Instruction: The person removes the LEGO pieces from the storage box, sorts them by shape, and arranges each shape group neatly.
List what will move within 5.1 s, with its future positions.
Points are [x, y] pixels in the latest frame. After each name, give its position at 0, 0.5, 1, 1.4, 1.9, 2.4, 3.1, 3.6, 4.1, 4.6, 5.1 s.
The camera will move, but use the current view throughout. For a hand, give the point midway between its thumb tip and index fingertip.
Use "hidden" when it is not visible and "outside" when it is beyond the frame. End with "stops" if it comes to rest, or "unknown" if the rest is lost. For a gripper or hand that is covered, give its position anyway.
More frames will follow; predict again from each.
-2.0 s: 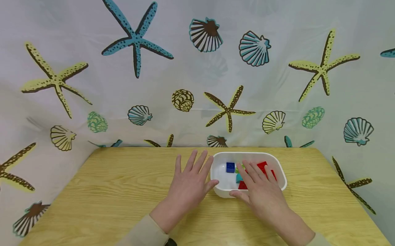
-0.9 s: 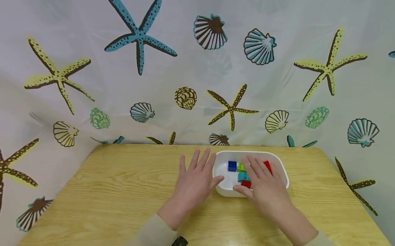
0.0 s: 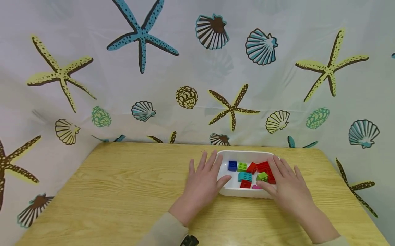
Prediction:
dark blue square LEGO brick: [233, 166] [233, 166] [233, 166] [233, 166] [233, 166] [233, 166] [233, 166] [233, 166] [233, 166] [233, 166] [243, 173]
right hand: [245, 166] [250, 168] [252, 170] [256, 169] stops

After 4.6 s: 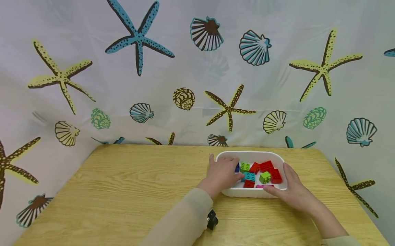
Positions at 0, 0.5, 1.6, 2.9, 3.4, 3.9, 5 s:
dark blue square LEGO brick: [237, 168] [237, 171] [238, 167] [203, 164] [201, 175] [202, 184] [203, 187]
left hand: [227, 163] [224, 165] [226, 164] [194, 163] [193, 172] [192, 179] [193, 183]

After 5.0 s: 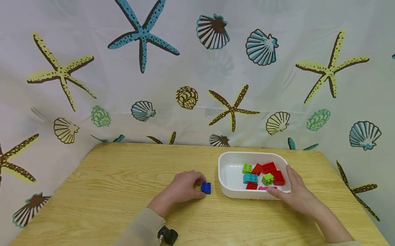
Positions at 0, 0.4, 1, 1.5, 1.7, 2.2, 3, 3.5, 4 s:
left hand: [194, 183] [197, 174] [216, 162] [230, 160] [232, 159] [240, 163] [235, 169] [235, 171] [234, 173]

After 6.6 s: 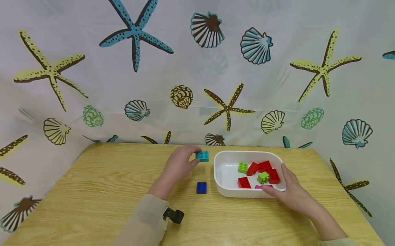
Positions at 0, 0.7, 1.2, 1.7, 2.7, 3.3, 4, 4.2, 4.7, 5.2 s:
teal LEGO brick: [202, 156] [202, 167] stops
left hand: [190, 152] [190, 160] [190, 163] [190, 163] [190, 162] [203, 151] [230, 161] [234, 164] [234, 172] [234, 175]

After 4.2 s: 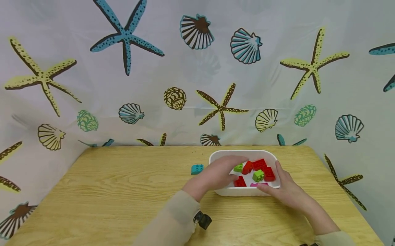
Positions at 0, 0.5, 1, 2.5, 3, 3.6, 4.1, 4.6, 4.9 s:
red LEGO brick: [240, 182] [240, 182] [240, 181] [234, 167] [215, 162] [198, 160] [188, 158] [183, 162] [181, 166]
left hand: [229, 164] [230, 172] [230, 175] [224, 164] [208, 156] [191, 156] [181, 154] [175, 158] [174, 161]

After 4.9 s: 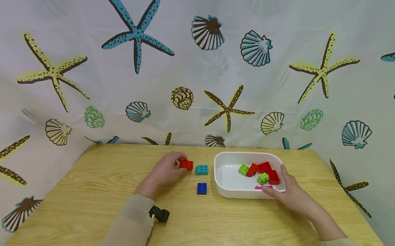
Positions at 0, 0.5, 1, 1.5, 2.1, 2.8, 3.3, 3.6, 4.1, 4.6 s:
left hand: [178, 161] [178, 164] [177, 165] [177, 163] [192, 152] [226, 157] [234, 164] [234, 165] [233, 166] [231, 168]

